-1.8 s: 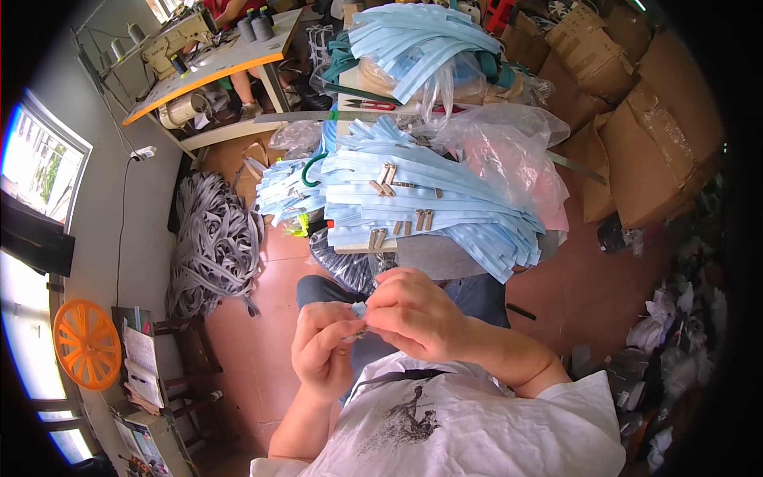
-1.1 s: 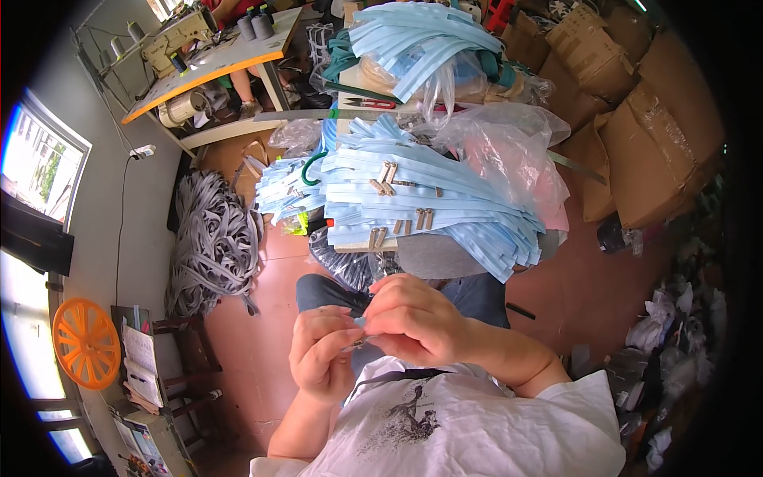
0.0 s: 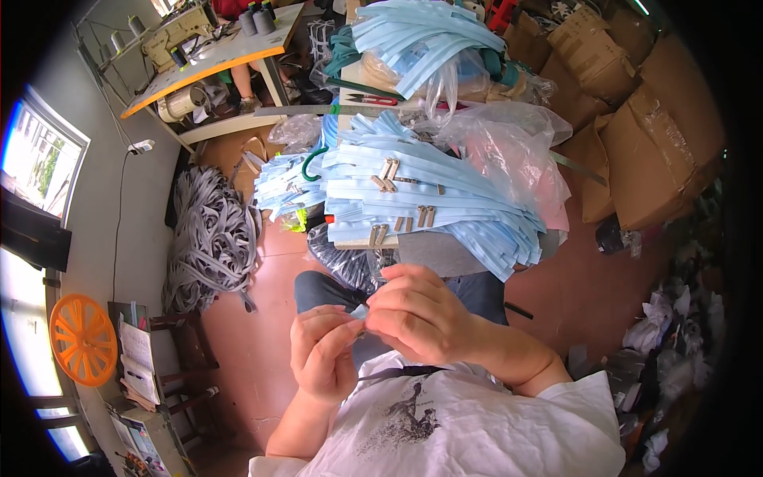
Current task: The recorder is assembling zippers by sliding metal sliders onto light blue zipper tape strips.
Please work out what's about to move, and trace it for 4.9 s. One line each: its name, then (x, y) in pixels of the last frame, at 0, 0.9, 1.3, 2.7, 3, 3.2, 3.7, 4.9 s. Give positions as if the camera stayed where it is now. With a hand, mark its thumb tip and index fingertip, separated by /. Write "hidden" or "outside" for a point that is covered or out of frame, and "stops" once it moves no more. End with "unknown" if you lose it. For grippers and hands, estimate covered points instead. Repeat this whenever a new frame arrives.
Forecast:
metal zipper slider: (361, 333) (359, 331) (360, 332) (371, 331) (379, 344) (383, 347) hidden (355, 341)
left hand: (348, 331)/(353, 326) (348, 328)/(352, 321) (346, 330)/(349, 322) (359, 334)/(365, 318) (367, 344)/(373, 330) (370, 349)/(375, 334) (370, 352)/(372, 337) (353, 347)/(349, 340)
right hand: (376, 328)/(375, 320) (370, 329)/(373, 318) (371, 329)/(374, 316) (384, 328)/(383, 319) (388, 348)/(391, 332) (390, 354)/(393, 338) unknown

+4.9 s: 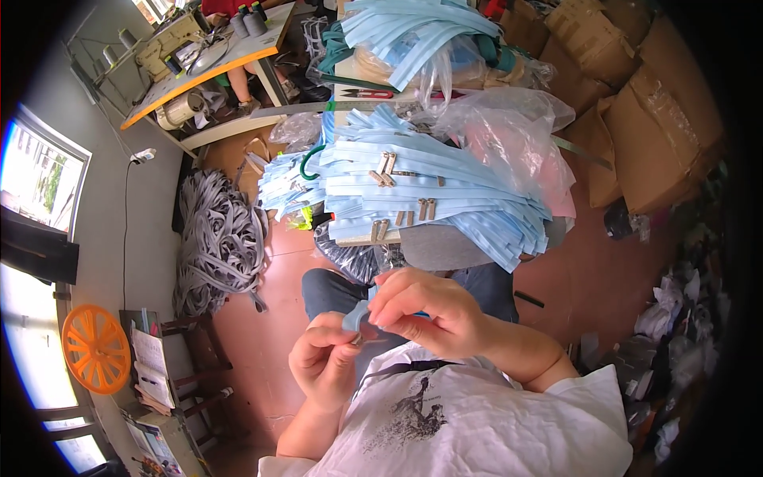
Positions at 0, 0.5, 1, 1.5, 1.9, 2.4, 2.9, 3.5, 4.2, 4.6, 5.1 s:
light blue zipper tape: (356, 316) (373, 325) (370, 287) (366, 327) (366, 324) (369, 328) (363, 319) (369, 320) (359, 314) (356, 305) (356, 305)
metal zipper slider: (356, 340) (351, 336) (356, 331) (361, 345) (367, 352) (368, 353) (372, 355) (373, 353) (373, 340) (368, 337) (366, 331)
left hand: (355, 346)/(350, 339) (343, 340)/(345, 331) (348, 338)/(349, 328) (369, 353)/(356, 342) (385, 361)/(364, 348) (379, 355)/(365, 350) (393, 367)/(365, 356) (385, 363)/(368, 354) (377, 352)/(366, 349) (376, 352)/(364, 351) (378, 342)/(366, 346)
right hand: (386, 330)/(382, 319) (378, 336)/(373, 320) (376, 336)/(379, 319) (381, 341)/(386, 327) (384, 351)/(395, 330) (387, 350)/(384, 340) (387, 362)/(385, 345) (389, 353)/(386, 343) (389, 354)/(384, 335) (389, 344)/(385, 333) (388, 338)/(388, 331)

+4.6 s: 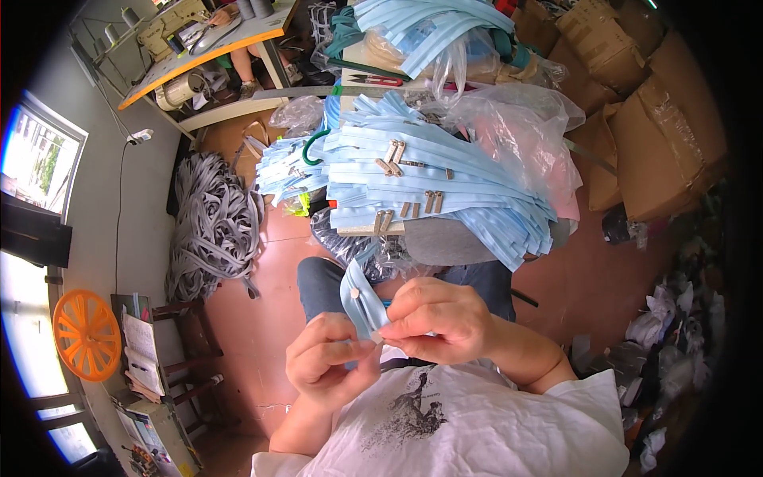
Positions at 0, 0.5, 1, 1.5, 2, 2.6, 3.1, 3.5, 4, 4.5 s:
light blue zipper tape: (361, 301) (360, 301) (371, 306) (363, 302) (384, 313) (408, 246) (482, 141) hidden hidden hidden
metal zipper slider: (376, 337) (374, 330) (377, 327) (377, 322) (389, 321) (370, 239) (452, 115) stops
light blue zipper tape: hidden hidden hidden hidden hidden hidden hidden hidden outside (364, 290)
left hand: (377, 349)/(365, 348) (380, 339)/(367, 343) (376, 340)/(363, 330) (369, 325)/(362, 325) (364, 292)/(365, 308) (301, 203)/(315, 214) (387, 228)/(375, 207) (381, 295)/(382, 289) (378, 305)/(379, 298) (352, 264)/(361, 243)
right hand: (392, 342)/(390, 331) (391, 335)/(392, 329) (394, 336)/(393, 323) (380, 326)/(381, 313) (386, 307)/(379, 315) (436, 271)/(433, 263) (540, 177)/(546, 168) (514, 75)/(511, 63) outside (431, 327)/(430, 312)

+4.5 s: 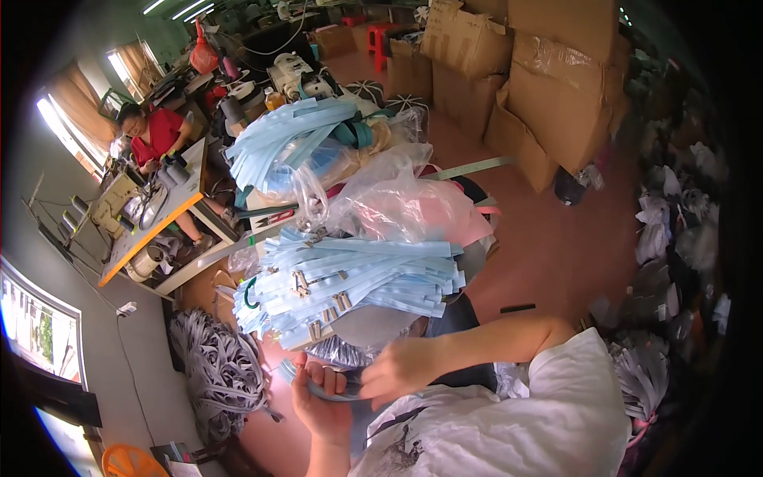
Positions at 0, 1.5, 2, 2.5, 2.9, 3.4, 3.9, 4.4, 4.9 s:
light blue zipper tape: (312, 384) (343, 395) (336, 395) (332, 397) (342, 390) (344, 391) (348, 393) (355, 385) (340, 389)
metal zipper slider: hidden hidden hidden hidden hidden hidden hidden (413, 322) (354, 367)
clear plastic bag: (399, 203) (388, 196) (382, 198) (386, 197) (379, 202) (379, 211) stops
left hand: (297, 369)/(302, 352) (357, 392)/(358, 396) (349, 392)/(335, 391) (344, 394)/(328, 399) (353, 393)/(350, 397) (354, 390)/(342, 390) (361, 393)/(342, 393) (350, 390)/(350, 386) (334, 390)/(341, 384)
right hand: (377, 392)/(370, 382) (372, 212)/(377, 213) (370, 214)/(371, 212) (374, 215)/(376, 214) (372, 208)/(369, 207) (406, 213)/(397, 200) (446, 201)/(436, 193) (420, 312)/(404, 305) (362, 359)/(356, 365)

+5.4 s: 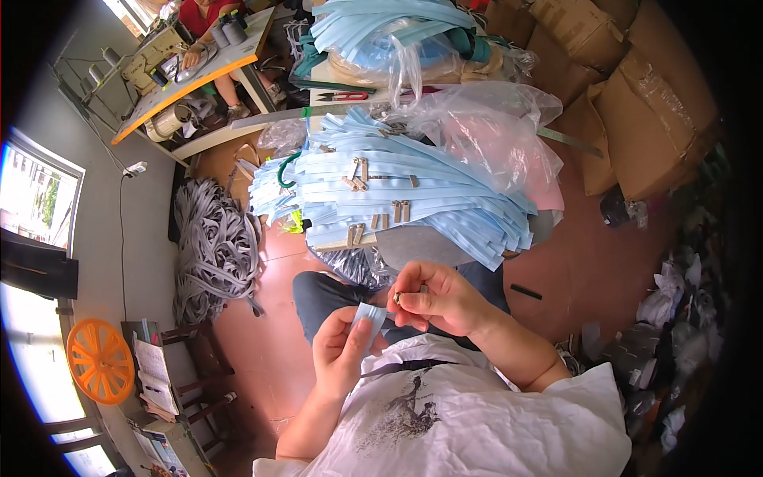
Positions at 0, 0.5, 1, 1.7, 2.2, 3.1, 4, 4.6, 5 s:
light blue zipper tape: (368, 323) (371, 324) (368, 321) (353, 314) (353, 325) (373, 319) (372, 322) (375, 320) (372, 313)
metal zipper slider: (397, 297) (388, 300) (390, 291) (401, 293) (411, 310) (386, 306) (391, 317) (382, 309) (375, 303)
left hand: (360, 321)/(371, 316) (369, 325)/(373, 319) (365, 324)/(367, 316) (348, 315)/(354, 310) (338, 320)/(354, 315) (372, 322)/(366, 316) (372, 323)/(368, 321) (374, 319)/(371, 317) (367, 315)/(367, 307)
right hand: (408, 298)/(393, 291) (401, 297)/(389, 288) (396, 295)/(388, 285) (411, 292)/(397, 285) (412, 293)/(410, 292) (395, 310)/(386, 302) (390, 300)/(396, 305) (387, 306)/(389, 308) (387, 305)/(386, 305)

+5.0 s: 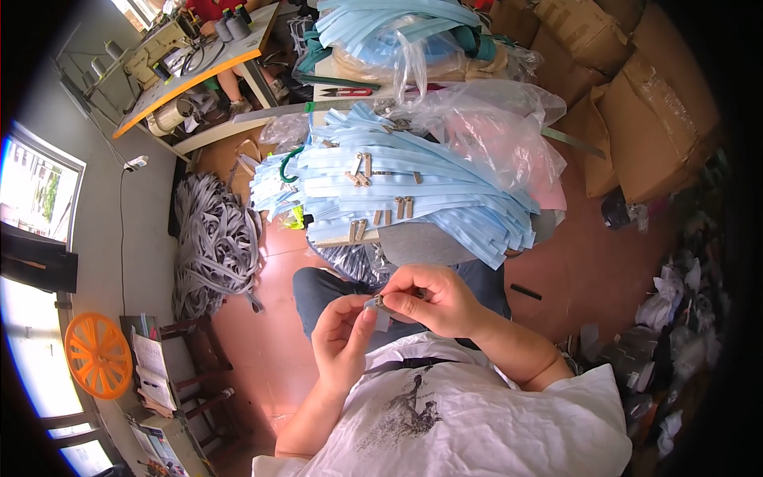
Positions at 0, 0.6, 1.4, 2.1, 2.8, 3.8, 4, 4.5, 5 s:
light blue zipper tape: (374, 309) (368, 316) (374, 291) (347, 302) (359, 304) (357, 301) (361, 305) (367, 309) (372, 309)
metal zipper slider: (378, 299) (366, 310) (373, 313) (412, 294) (406, 274) (401, 288) (397, 289) (385, 302) (388, 297)
left hand: (369, 311)/(369, 303) (354, 307)/(363, 307) (363, 317)/(366, 312) (348, 294)/(365, 289) (344, 293)/(358, 280) (359, 308)/(373, 300) (362, 309)/(375, 303) (370, 312)/(382, 311) (376, 315)/(383, 314)
right hand: (390, 302)/(389, 301) (376, 318)/(381, 311) (375, 326)/(379, 312) (405, 285)/(396, 272) (420, 275)/(402, 266) (412, 287)/(398, 281) (408, 292)/(394, 283) (399, 303)/(389, 297) (395, 307)/(386, 279)

